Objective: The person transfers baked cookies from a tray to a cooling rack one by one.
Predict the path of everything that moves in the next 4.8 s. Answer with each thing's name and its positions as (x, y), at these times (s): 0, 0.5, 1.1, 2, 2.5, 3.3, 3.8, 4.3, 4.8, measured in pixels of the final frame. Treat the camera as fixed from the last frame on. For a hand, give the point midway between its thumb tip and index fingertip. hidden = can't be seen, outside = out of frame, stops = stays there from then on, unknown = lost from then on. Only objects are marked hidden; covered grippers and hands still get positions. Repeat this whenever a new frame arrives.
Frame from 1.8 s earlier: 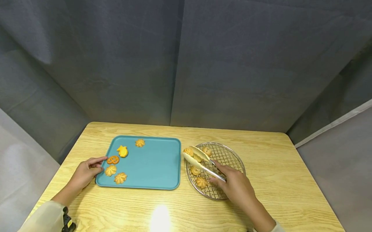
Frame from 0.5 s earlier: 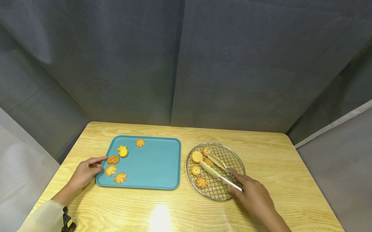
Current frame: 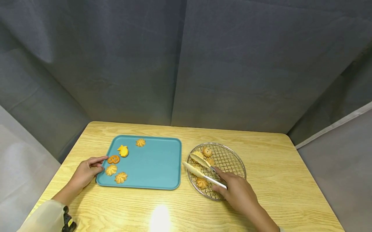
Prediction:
metal tongs with cream tips: (207, 172) (191, 173) (171, 177) (147, 179) (138, 179) (140, 177) (142, 177) (146, 176) (151, 176)
star-shaped piped cookie: (121, 177) (121, 177) (121, 177) (121, 177) (121, 177) (121, 173) (124, 171) (127, 171) (132, 170)
right hand: (217, 175) (202, 176) (182, 177) (158, 178) (150, 178) (151, 178) (153, 177) (157, 177) (162, 176)

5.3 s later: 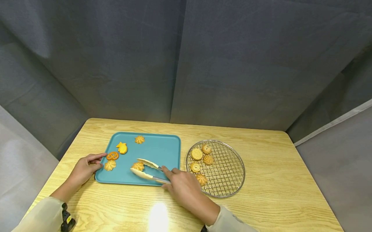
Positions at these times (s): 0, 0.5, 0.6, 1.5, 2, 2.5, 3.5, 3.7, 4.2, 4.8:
metal tongs with cream tips: (157, 173) (165, 174) (167, 174) (184, 172) (195, 172) (209, 175) (229, 186) (230, 187) (232, 186) (225, 184)
star-shaped piped cookie: (138, 166) (147, 165) (149, 165) (165, 161) (177, 160) (191, 161) (211, 171) (212, 173) stops
right hand: (168, 174) (176, 174) (178, 174) (194, 173) (205, 174) (218, 178) (238, 189) (239, 191) (242, 191) (235, 187)

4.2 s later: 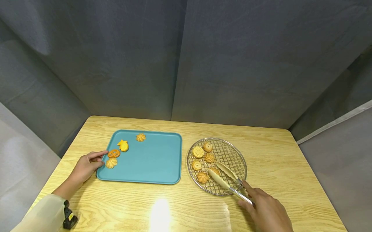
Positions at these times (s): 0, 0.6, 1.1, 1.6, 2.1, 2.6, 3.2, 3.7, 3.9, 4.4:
metal tongs with cream tips: (234, 185) (226, 183) (220, 180) (209, 176) (196, 172) (182, 173) (168, 174) (157, 174) (152, 173) (141, 172)
right hand: (244, 189) (236, 186) (229, 182) (219, 177) (206, 174) (193, 173) (179, 173) (167, 173) (163, 172) (152, 172)

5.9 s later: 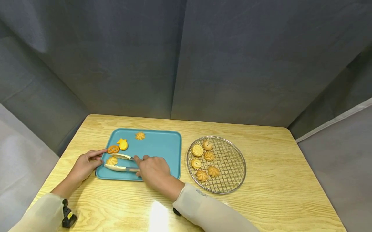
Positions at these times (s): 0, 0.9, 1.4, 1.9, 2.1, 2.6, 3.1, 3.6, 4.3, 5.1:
metal tongs with cream tips: (130, 164) (135, 164) (139, 166) (144, 167) (146, 168) (155, 169) (164, 169) (175, 167) (192, 161) (210, 158)
star-shaped piped cookie: (112, 161) (116, 161) (120, 162) (124, 161) (126, 163) (135, 162) (143, 162) (155, 158) (174, 150) (193, 145)
right hand: (141, 164) (146, 165) (151, 167) (155, 168) (158, 168) (167, 169) (175, 170) (186, 169) (202, 164) (219, 161)

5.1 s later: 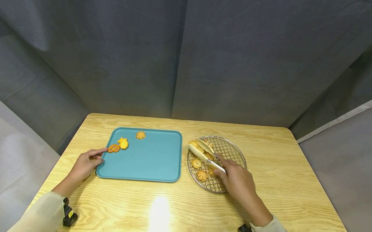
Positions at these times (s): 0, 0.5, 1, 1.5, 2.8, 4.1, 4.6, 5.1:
metal tongs with cream tips: (210, 158) (223, 156) (232, 156) (234, 156) (222, 156) (188, 157) (178, 156) (171, 153)
star-shaped piped cookie: (194, 144) (206, 143) (217, 142) (218, 144) hidden (218, 145) stops
right hand: (220, 161) (231, 159) (241, 159) (243, 159) (230, 159) (198, 159) (187, 157) (180, 154)

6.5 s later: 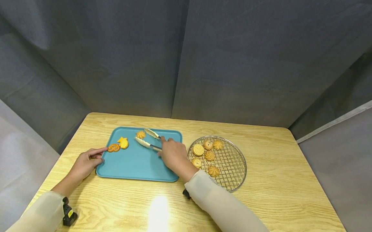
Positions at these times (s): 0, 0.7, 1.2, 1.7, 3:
metal tongs with cream tips: (155, 142) (154, 141) (156, 142) (158, 145) (168, 153)
star-shaped piped cookie: (141, 135) (140, 134) (141, 134) (143, 137) (151, 143)
right hand: (165, 144) (164, 142) (165, 143) (168, 147) (178, 154)

